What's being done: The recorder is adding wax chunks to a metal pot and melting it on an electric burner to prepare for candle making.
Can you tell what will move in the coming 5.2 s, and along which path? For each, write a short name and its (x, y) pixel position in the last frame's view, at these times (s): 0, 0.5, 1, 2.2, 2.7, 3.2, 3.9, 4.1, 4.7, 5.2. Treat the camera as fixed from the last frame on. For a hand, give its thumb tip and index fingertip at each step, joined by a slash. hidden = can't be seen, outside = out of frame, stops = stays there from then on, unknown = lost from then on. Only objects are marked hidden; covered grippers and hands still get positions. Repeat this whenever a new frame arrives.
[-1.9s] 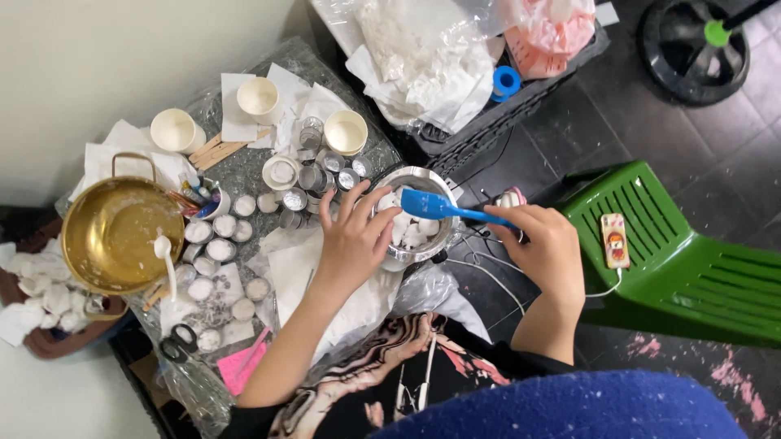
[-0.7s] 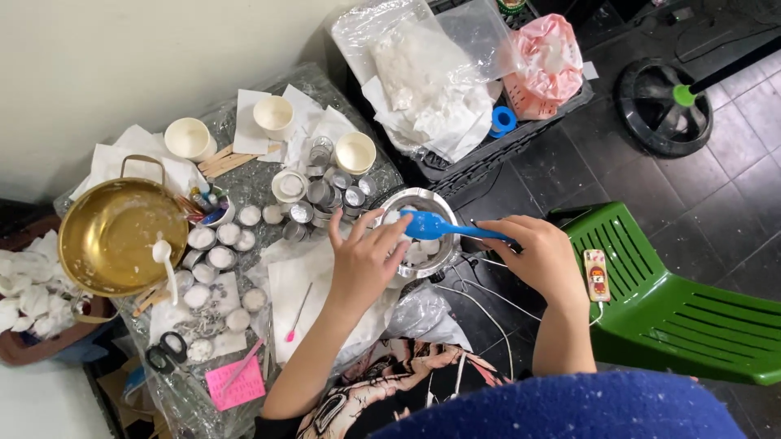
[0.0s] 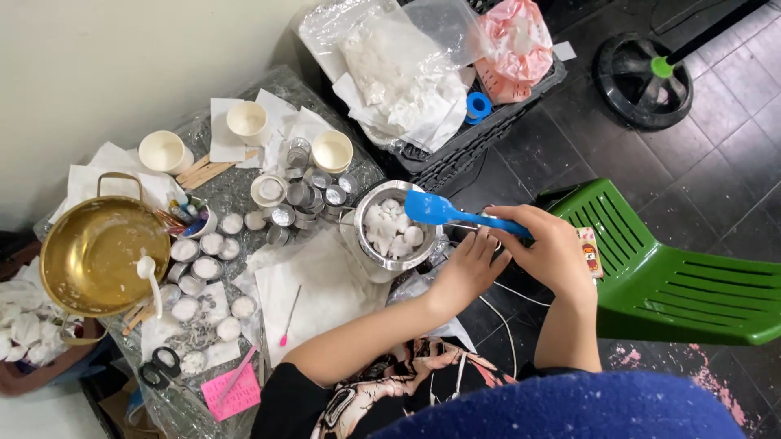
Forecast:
blue silicone spatula: (461, 216) (441, 229) (437, 210) (432, 208) (429, 199) (428, 213) (443, 213) (421, 222) (438, 201) (440, 216)
left hand: (495, 264)/(503, 247) (466, 288)/(471, 275) (404, 319)/(397, 295) (367, 300)/(351, 266) stops
right hand: (495, 233)/(492, 210) (476, 242)/(467, 220) (473, 208)/(466, 199) (458, 199)/(451, 192) (453, 180)/(450, 181) (451, 199)/(448, 194) (465, 203)/(460, 198) (441, 211)/(442, 206) (463, 184)/(458, 184) (458, 199)/(459, 201)

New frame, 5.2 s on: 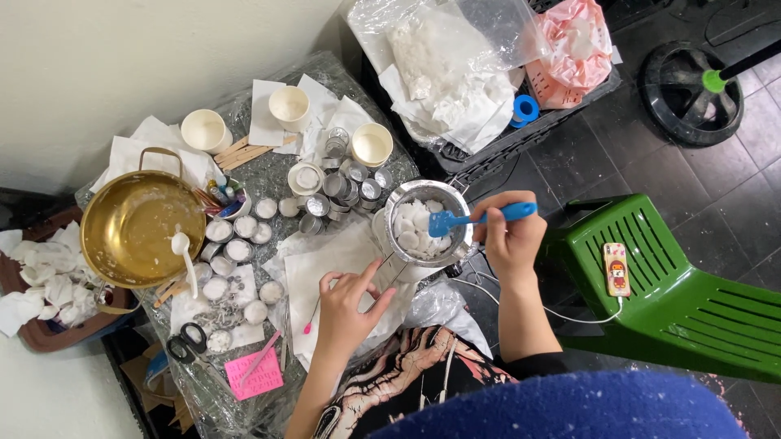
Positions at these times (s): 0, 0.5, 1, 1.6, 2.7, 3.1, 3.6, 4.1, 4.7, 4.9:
blue silicone spatula: (473, 218) (465, 222) (440, 218) (454, 217) (446, 206) (472, 208) (469, 214) (478, 239) (448, 259) (469, 243)
right hand: (495, 203)/(495, 205) (478, 210)/(481, 212) (443, 207)/(450, 212) (468, 197)/(468, 206) (457, 177)/(457, 191) (494, 189)/(488, 199) (475, 214)/(472, 217) (489, 218)/(492, 234) (434, 273)/(440, 263) (497, 242)/(479, 248)

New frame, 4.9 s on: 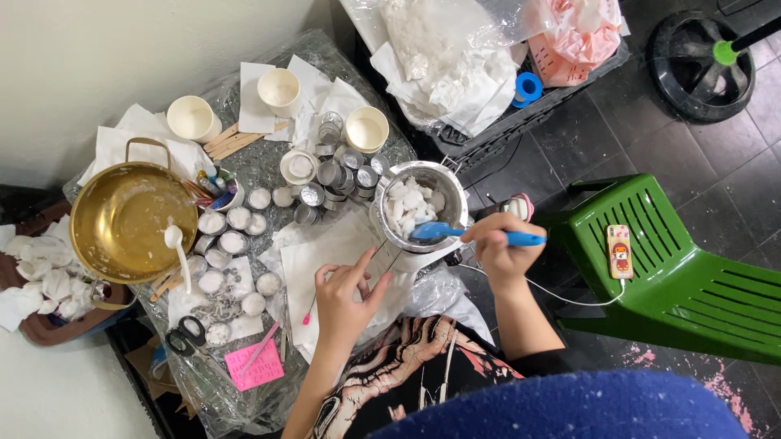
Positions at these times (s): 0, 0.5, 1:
blue silicone spatula: (469, 234) (470, 218) (458, 232)
right hand: (498, 234)/(479, 238) (493, 211)/(480, 220) (493, 238)/(473, 238)

